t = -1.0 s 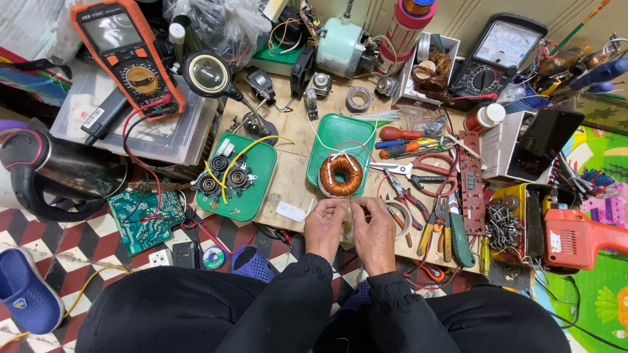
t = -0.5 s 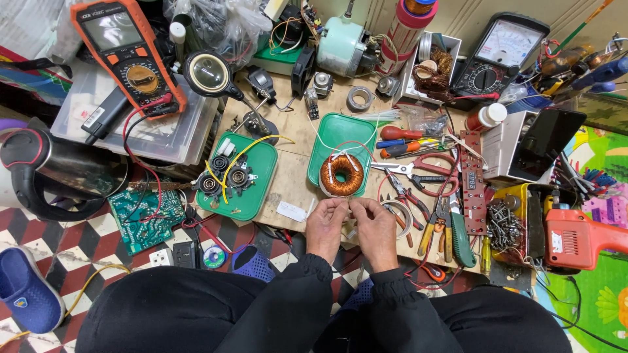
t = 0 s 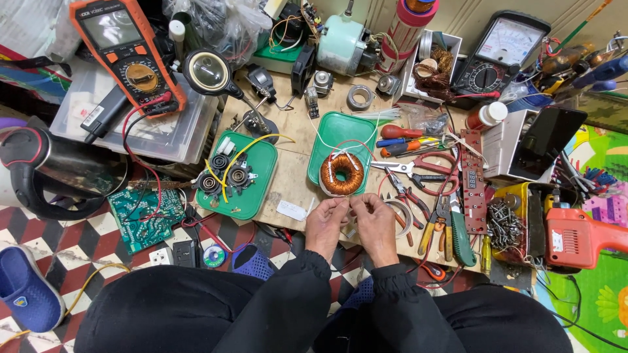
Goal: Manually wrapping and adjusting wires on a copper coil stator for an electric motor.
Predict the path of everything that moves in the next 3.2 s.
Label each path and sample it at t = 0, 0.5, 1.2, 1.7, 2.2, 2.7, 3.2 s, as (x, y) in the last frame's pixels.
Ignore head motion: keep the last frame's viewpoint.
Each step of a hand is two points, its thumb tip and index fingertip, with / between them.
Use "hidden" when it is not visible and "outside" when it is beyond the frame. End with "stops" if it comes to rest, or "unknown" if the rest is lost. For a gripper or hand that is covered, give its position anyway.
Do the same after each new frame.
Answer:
left hand: (347, 203)/(346, 202) (350, 208)/(345, 204) (344, 206)/(342, 204) (341, 204)/(341, 206) (341, 205)/(343, 207) (327, 202)/(329, 200) (306, 196)/(307, 187)
right hand: (352, 199)/(349, 205) (355, 200)/(350, 204) (360, 198)/(356, 200) (366, 190)/(362, 187) (367, 188)/(364, 186) (354, 221)/(355, 220) (342, 224)/(351, 221)

